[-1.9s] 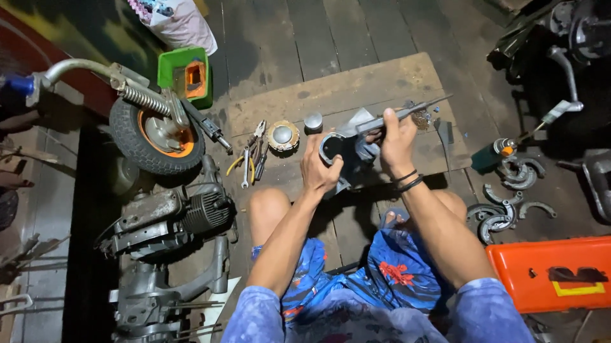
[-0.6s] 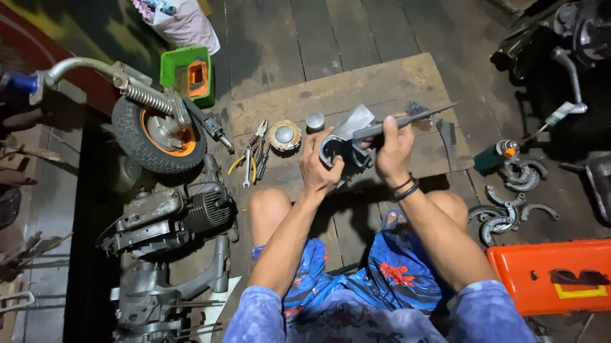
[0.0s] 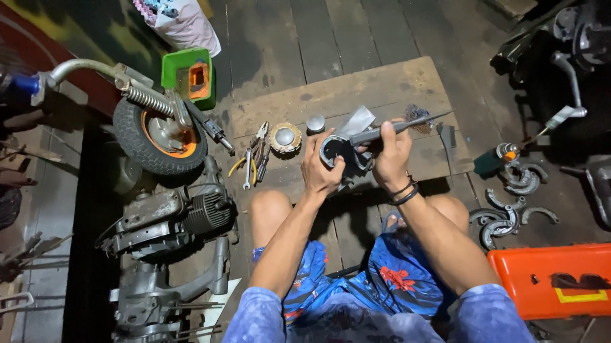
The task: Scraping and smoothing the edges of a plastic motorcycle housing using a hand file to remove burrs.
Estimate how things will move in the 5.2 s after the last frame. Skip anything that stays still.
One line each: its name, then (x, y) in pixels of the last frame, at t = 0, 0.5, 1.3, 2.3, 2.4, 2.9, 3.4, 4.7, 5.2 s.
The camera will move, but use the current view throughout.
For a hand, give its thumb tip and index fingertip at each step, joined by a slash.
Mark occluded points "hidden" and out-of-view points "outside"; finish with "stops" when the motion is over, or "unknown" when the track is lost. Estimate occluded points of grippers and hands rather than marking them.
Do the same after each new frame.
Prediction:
metal hand file: (398, 127) (417, 123) (399, 140) (406, 141) (401, 140) (398, 141) (402, 128) (391, 129) (401, 127)
left hand: (342, 159)/(334, 130) (352, 156)/(336, 128) (346, 159)/(331, 132) (338, 142)/(332, 131) (339, 137)/(331, 137) (333, 129)/(343, 130) (323, 129)/(327, 130) (324, 132)/(327, 133) (328, 133)/(327, 134)
right hand: (388, 122)/(383, 130) (409, 115)/(406, 111) (375, 126)/(389, 111) (384, 124)/(390, 118) (381, 126)/(389, 118) (388, 126)/(386, 116) (390, 121)/(381, 125) (372, 123)/(365, 132) (395, 123)/(389, 129)

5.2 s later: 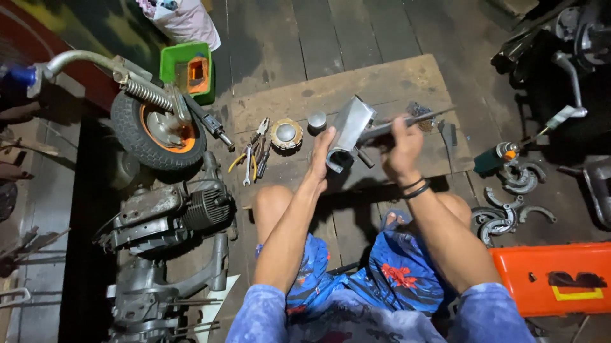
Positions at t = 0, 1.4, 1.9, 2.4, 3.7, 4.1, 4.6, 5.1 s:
grey scooter handlebar housing: (349, 131) (350, 129) (352, 133) (351, 143) (354, 125) (347, 128) (343, 135) (336, 141)
metal hand file: (406, 122) (416, 128) (405, 132) (409, 119) (413, 125) (401, 130) (389, 134) (373, 141)
left hand: (331, 127)/(329, 129) (348, 156)/(324, 123) (333, 154)/(328, 121) (324, 148)/(335, 131) (339, 129)/(327, 136) (335, 129)/(311, 127) (326, 125)/(296, 133) (318, 129)/(289, 143)
right hand: (399, 117)/(394, 124) (388, 145)/(382, 136) (373, 149)/(371, 141) (392, 123)/(375, 129) (397, 117)/(397, 129) (388, 123)/(382, 132) (384, 119)/(378, 130) (372, 124)/(361, 137)

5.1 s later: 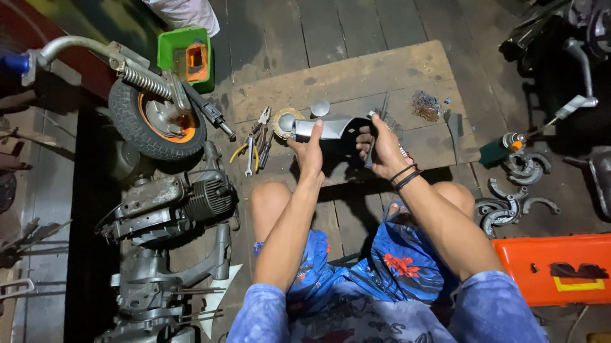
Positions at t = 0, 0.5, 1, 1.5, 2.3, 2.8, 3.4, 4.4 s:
grey scooter handlebar housing: (339, 133) (340, 138) (320, 128) (318, 126) (317, 127) (326, 129) stops
metal hand file: (376, 133) (418, 110) (412, 126) (405, 127) (401, 118) (406, 115) (407, 114) (411, 119)
left hand: (321, 121)/(291, 135) (307, 118)/(285, 133) (278, 114)/(273, 121) (274, 109)/(264, 112) (275, 105)/(275, 108) (286, 108)/(272, 111) (293, 105)/(276, 109) (305, 105)/(280, 104)
right hand: (376, 117)/(365, 129) (427, 97)/(406, 97) (390, 121)/(389, 119) (380, 122)/(378, 119) (371, 112)/(370, 112) (372, 111)/(371, 114) (377, 113)/(374, 114) (380, 119)/(376, 121)

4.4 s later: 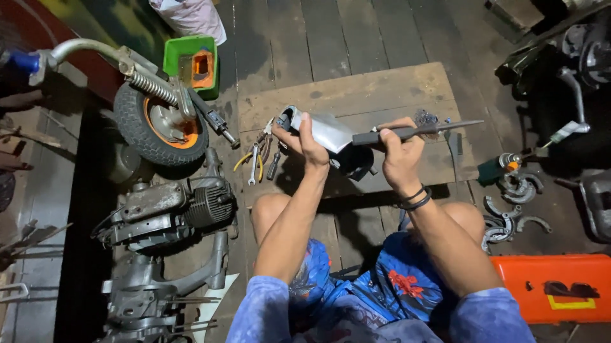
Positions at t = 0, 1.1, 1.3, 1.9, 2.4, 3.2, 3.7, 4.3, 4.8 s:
grey scooter handlebar housing: (332, 138) (341, 131) (343, 129) (339, 130) (334, 135) stops
metal hand file: (415, 131) (443, 135) (439, 141) (430, 148) (420, 140) (406, 144) (411, 139) (425, 136) (421, 138)
left hand: (309, 113)/(283, 111) (292, 113)/(300, 104) (292, 114)/(301, 106) (302, 109)/(298, 106) (309, 108)/(295, 110) (318, 110)/(295, 110) (324, 112)/(298, 111) (310, 108)/(294, 109) (311, 109)/(290, 109)
right hand: (385, 130)/(381, 132) (427, 119)/(424, 110) (420, 125)/(416, 115) (394, 133)/(394, 130) (387, 129)/(380, 131) (371, 139)/(367, 143) (381, 131)/(375, 138) (394, 128)/(388, 133) (392, 128)/(386, 133)

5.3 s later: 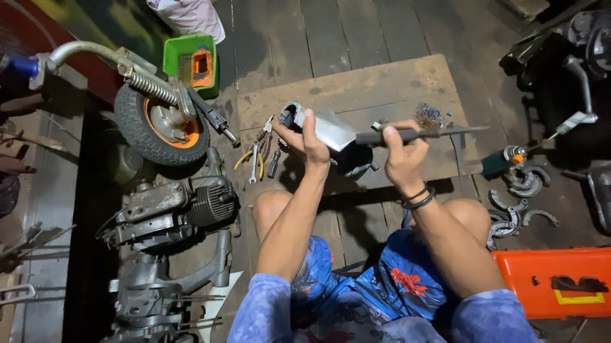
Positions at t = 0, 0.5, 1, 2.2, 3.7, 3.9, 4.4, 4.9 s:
metal hand file: (420, 133) (423, 128) (417, 133) (420, 128) (407, 140) (413, 135) (404, 138) (403, 140)
right hand: (389, 126)/(384, 133) (388, 123)/(382, 130) (384, 127)/(378, 136) (388, 124)/(384, 130) (374, 133)/(369, 139) (378, 129)/(372, 135) (372, 134)/(367, 142) (366, 137)/(364, 140)

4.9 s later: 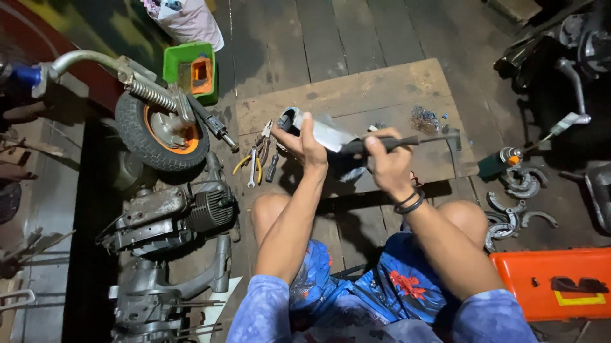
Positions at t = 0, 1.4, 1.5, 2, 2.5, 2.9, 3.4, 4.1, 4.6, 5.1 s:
grey scooter handlebar housing: (329, 139) (342, 125) (341, 125) (343, 123) (351, 121) (360, 123) (373, 133) stops
metal hand file: (399, 142) (426, 119) (426, 120) (427, 120) (453, 116) (464, 117) (491, 115) (500, 118) (497, 121) (492, 122)
left hand: (309, 116)/(288, 117) (271, 109)/(287, 115) (273, 110)/(288, 115) (272, 105)/(287, 119) (276, 109)/(291, 103) (284, 112)/(296, 104) (294, 105)/(310, 87) (302, 100)/(310, 103) (301, 93)/(309, 97) (301, 97)/(312, 104)
right hand: (363, 139)/(361, 142) (417, 106)/(401, 112) (415, 106)/(407, 107) (415, 108)/(410, 105) (449, 104)/(429, 99) (464, 106)/(462, 89) (504, 104)/(478, 89) (516, 106)/(486, 93) (507, 109)/(493, 93) (502, 107)/(490, 93)

